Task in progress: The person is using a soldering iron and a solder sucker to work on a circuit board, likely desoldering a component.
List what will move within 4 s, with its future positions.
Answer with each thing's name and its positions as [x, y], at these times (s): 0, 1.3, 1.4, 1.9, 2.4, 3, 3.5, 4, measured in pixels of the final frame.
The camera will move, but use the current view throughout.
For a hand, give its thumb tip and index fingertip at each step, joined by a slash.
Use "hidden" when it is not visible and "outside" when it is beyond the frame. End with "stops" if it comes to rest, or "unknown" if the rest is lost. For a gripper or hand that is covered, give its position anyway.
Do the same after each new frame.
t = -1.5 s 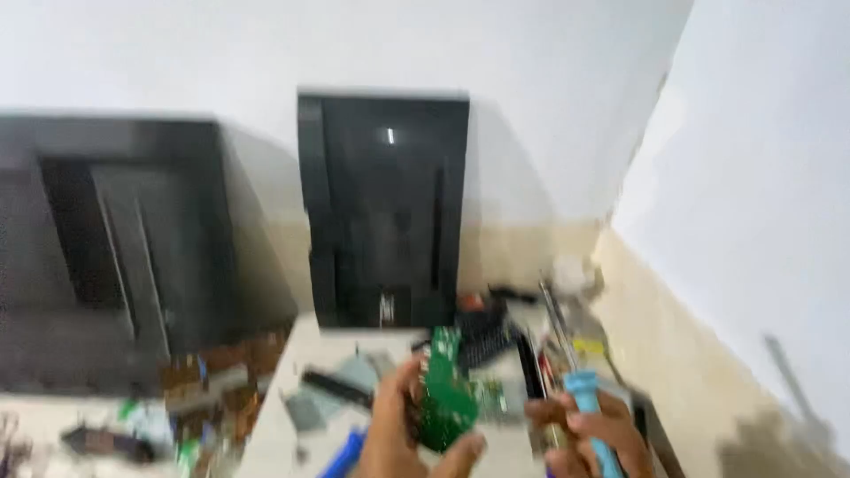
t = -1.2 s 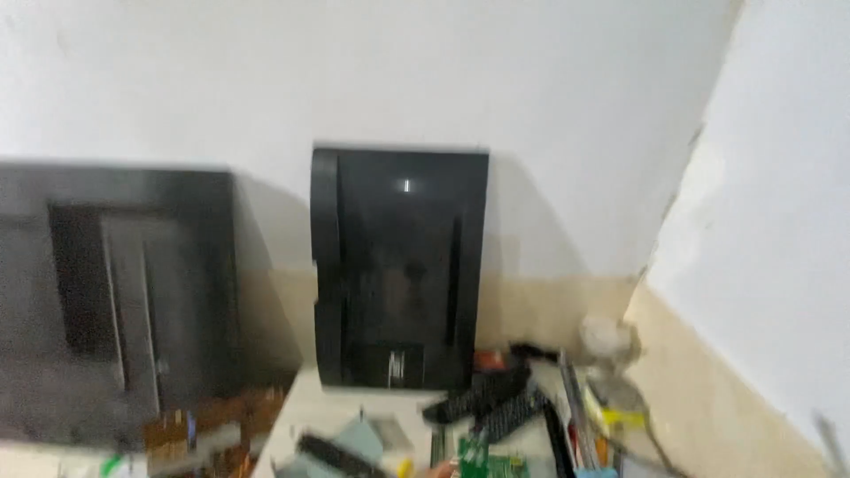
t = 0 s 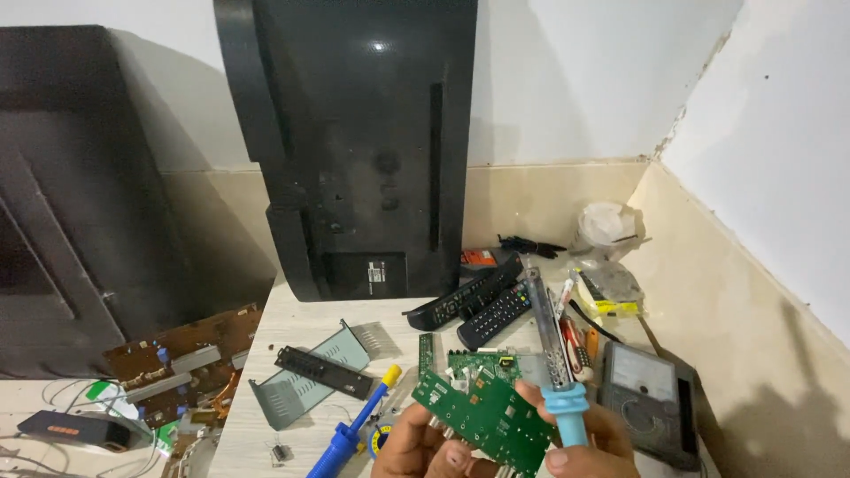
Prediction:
green L-shaped circuit board with connectors: [487, 417] [492, 439] [492, 421] [499, 435] [493, 436] [493, 429] [495, 429] [501, 432]
light blue soldering iron: [564, 398] [568, 423] [567, 424] [560, 397] [556, 408] [564, 407] [564, 409] [582, 424]
left hand: [455, 441]/[456, 397] [477, 475]/[469, 425] [478, 475]/[470, 430] [469, 457]/[463, 416] [476, 471]/[469, 429] [460, 454]/[461, 425] [463, 448]/[464, 424] [464, 447]/[473, 423]
right hand: [563, 466]/[542, 416] outside/[559, 469] outside/[549, 453] outside/[572, 453] outside/[570, 471] outside/[575, 470] outside/[580, 467] outside/[592, 477]

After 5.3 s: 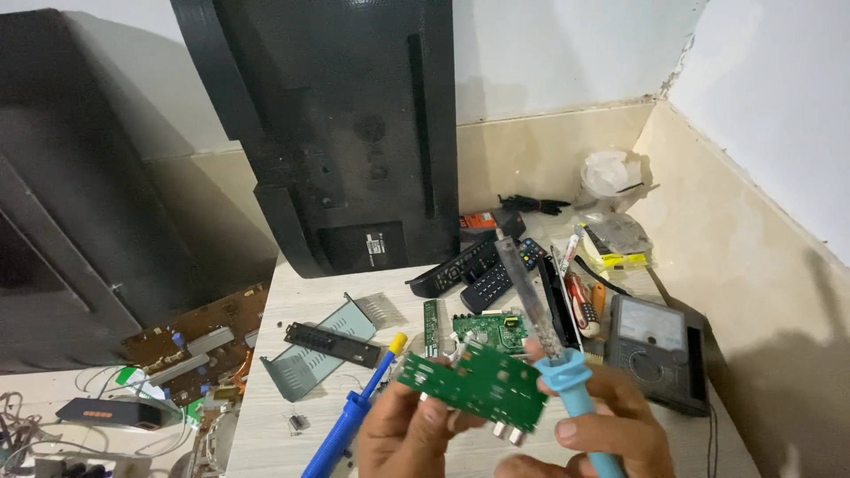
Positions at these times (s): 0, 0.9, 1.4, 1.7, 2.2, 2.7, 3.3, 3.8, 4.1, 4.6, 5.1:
green L-shaped circuit board with connectors: [478, 385] [487, 409] [547, 430] [549, 431] [550, 436] [497, 391] [501, 396] [475, 420] [506, 470] [510, 435] [508, 442]
light blue soldering iron: [563, 372] [578, 327] [611, 323] [626, 329] [623, 328] [623, 333] [635, 339] [737, 401] [575, 427] [571, 372] [576, 379]
left hand: [438, 402]/[448, 366] [425, 476]/[472, 463] outside outside outside [463, 421]/[451, 384] [459, 419]/[454, 381] [419, 422]/[410, 366] [451, 457]/[462, 451] [459, 451]/[478, 474] [460, 455]/[466, 455]
right hand: [507, 464]/[571, 426] [597, 441]/[593, 353] [579, 412]/[637, 360] [580, 416]/[648, 369] [581, 419]/[646, 366] [565, 424]/[638, 372] [572, 429]/[656, 386] outside/[762, 456] outside/[578, 473] [554, 422]/[579, 397] [557, 440]/[586, 407]

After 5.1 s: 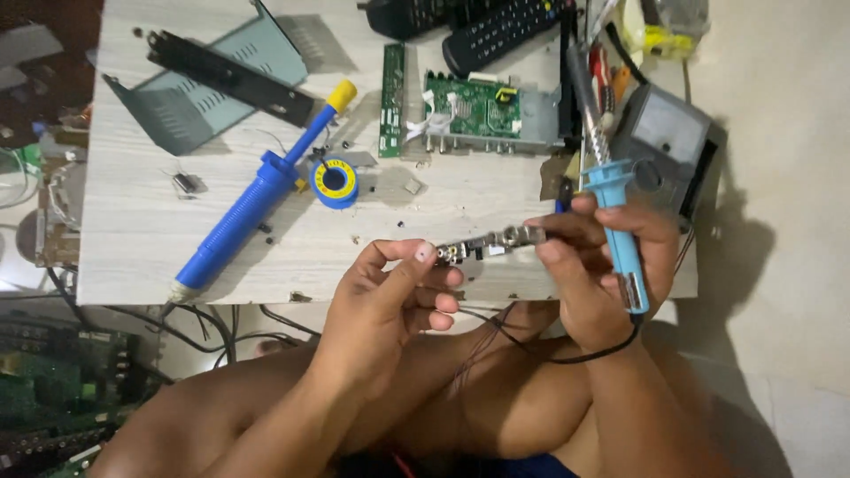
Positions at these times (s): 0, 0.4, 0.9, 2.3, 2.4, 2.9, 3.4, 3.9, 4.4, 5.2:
green L-shaped circuit board with connectors: [486, 244] [488, 250] [485, 252] [498, 280] [498, 281] [496, 283] [496, 283] [495, 286] [437, 251] [427, 254]
light blue soldering iron: [607, 179] [600, 188] [611, 192] [658, 243] [658, 246] [652, 247] [650, 244] [650, 248] [632, 249] [559, 295]
left hand: [420, 252]/[425, 251] [438, 291]/[406, 241] [436, 290]/[401, 241] [442, 324]/[405, 264] [443, 323]/[404, 267] [440, 325]/[404, 271] [437, 330]/[400, 276] [437, 328]/[397, 279] [397, 250]/[384, 220] [395, 254]/[399, 224]
right hand: [548, 249]/[610, 217] [546, 267]/[604, 230] [541, 270]/[608, 227] [578, 294]/[632, 286] [568, 296]/[639, 285] [565, 297]/[635, 289] [609, 319]/[613, 247] [570, 325]/[642, 293] [661, 346]/[638, 281] [579, 313]/[584, 299]

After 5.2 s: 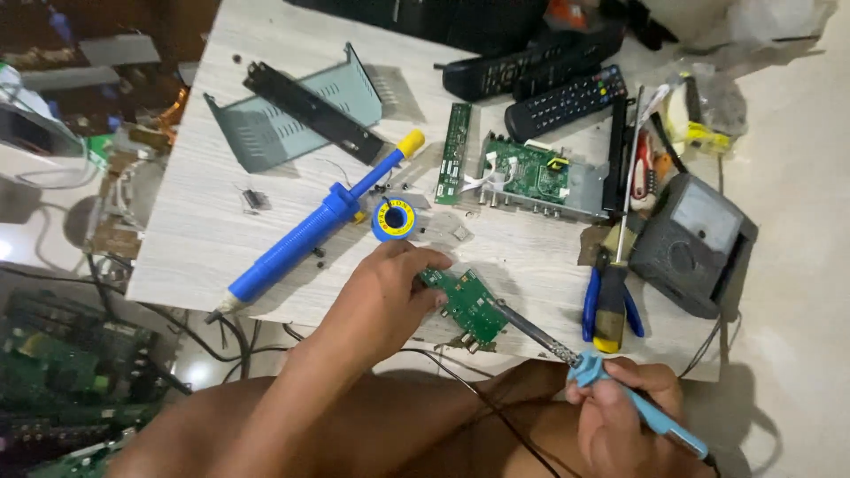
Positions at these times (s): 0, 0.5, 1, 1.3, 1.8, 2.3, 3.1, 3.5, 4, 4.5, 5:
light blue soldering iron: [587, 369] [558, 354] [553, 351] [554, 350] [558, 344] [556, 342] [555, 339] [556, 341] [569, 350] [564, 347] [561, 344]
right hand: [605, 391]/[613, 379] [575, 368]/[580, 358] [576, 367]/[577, 355] [577, 363]/[578, 352] [583, 356]/[578, 343] [580, 352]/[574, 340] [577, 353]/[573, 339] [578, 353]/[573, 341] [591, 361]/[590, 349] [586, 358]/[584, 346] [587, 353]/[582, 344]

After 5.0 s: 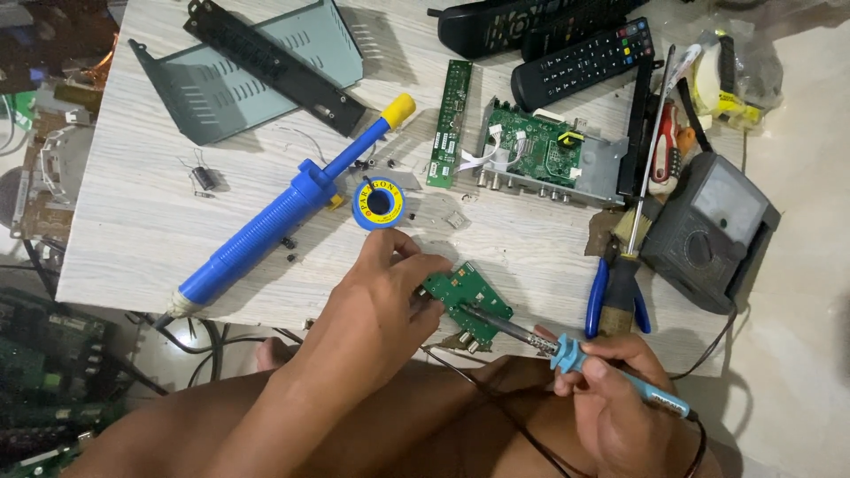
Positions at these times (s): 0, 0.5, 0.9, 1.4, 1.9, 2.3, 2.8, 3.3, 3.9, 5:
green L-shaped circuit board with connectors: [466, 300] [465, 301] [466, 302] [468, 291] [471, 284] [475, 283] [483, 287] [479, 303] [477, 304] [472, 306]
light blue soldering iron: [566, 353] [565, 353] [565, 354] [581, 353] [577, 359] [580, 358] [586, 359] [565, 349] [562, 347] [559, 344]
right hand: [595, 363]/[590, 353] [592, 365]/[590, 356] [594, 366]/[588, 357] [605, 365]/[606, 354] [601, 372]/[600, 357] [603, 372]/[607, 361] [610, 375]/[616, 365] [590, 366]/[596, 353] [587, 361]/[588, 349] [584, 358]/[583, 347]

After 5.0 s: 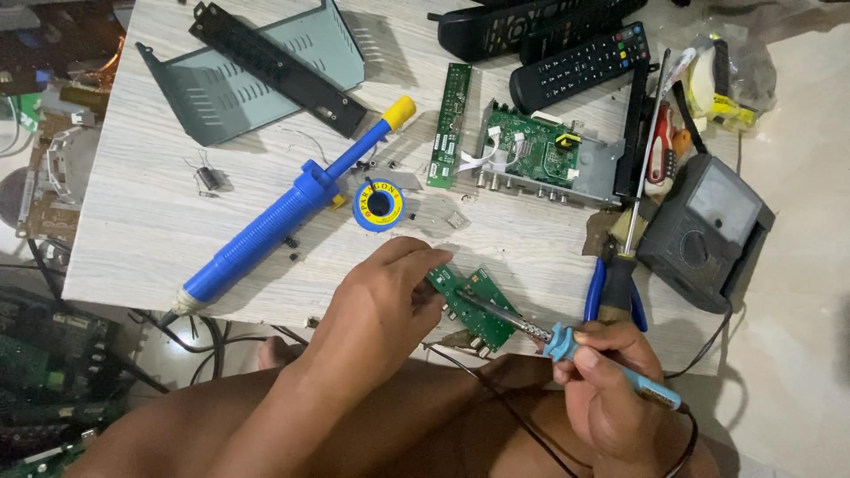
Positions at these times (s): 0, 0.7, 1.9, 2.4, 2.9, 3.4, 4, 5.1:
green L-shaped circuit board with connectors: [474, 304] [474, 303] [477, 307] [477, 310] [478, 312] [508, 330] [596, 427] [594, 415]
light blue soldering iron: [560, 343] [559, 342] [560, 338] [559, 345] [565, 352] [562, 328] [667, 422] [658, 405]
left hand: [427, 304]/[442, 257] [428, 303]/[443, 260] [430, 304]/[446, 258] [428, 305]/[445, 261] [430, 308]/[447, 263] [471, 356]/[477, 317] [535, 445]/[551, 398] [552, 463]/[548, 377]
right hand: [585, 356]/[584, 346] [583, 358]/[583, 348] [585, 350]/[591, 346] [583, 358]/[587, 348] [589, 367]/[592, 355] [490, 390]/[546, 353] [574, 462]/outside [575, 454]/[667, 455]

